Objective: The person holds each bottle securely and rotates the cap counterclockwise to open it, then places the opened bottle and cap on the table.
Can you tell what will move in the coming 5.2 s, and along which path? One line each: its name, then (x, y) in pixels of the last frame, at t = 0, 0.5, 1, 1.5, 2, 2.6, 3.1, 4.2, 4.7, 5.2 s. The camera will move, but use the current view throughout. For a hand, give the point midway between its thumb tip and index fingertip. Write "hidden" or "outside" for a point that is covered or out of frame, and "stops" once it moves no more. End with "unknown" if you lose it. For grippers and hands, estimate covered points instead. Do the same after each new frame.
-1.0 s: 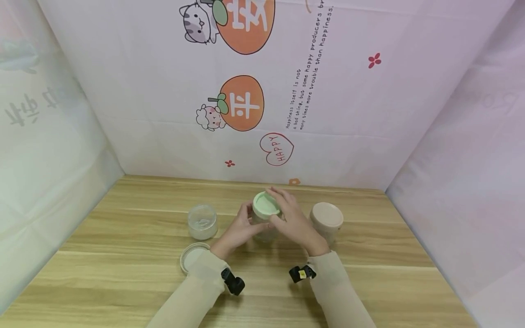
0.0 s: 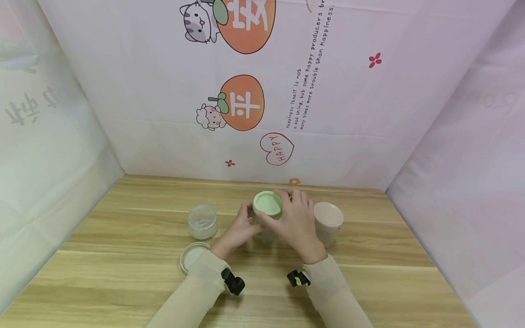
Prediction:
light green jar lid: (268, 203) (267, 203) (267, 203) (267, 203) (268, 204) (267, 204) (270, 202) (282, 217) (287, 228) (280, 250)
right hand: (271, 203) (271, 204) (273, 203) (273, 203) (267, 202) (267, 201) (270, 200) (281, 213) (284, 227) (284, 248)

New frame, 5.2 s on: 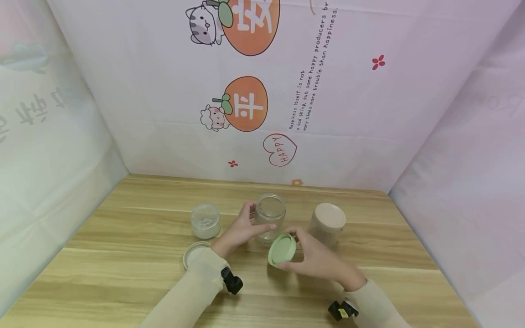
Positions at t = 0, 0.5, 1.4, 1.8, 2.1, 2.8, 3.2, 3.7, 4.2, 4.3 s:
light green jar lid: (282, 250) (272, 261) (266, 264) stops
left hand: (272, 214) (272, 214) (271, 214) (271, 214) (271, 215) (269, 207) (270, 204) (276, 204) (300, 211) (308, 215)
right hand: (287, 248) (279, 262) (271, 264) (271, 264) (271, 262) (284, 236) (290, 227) (299, 223) (314, 220) (318, 219)

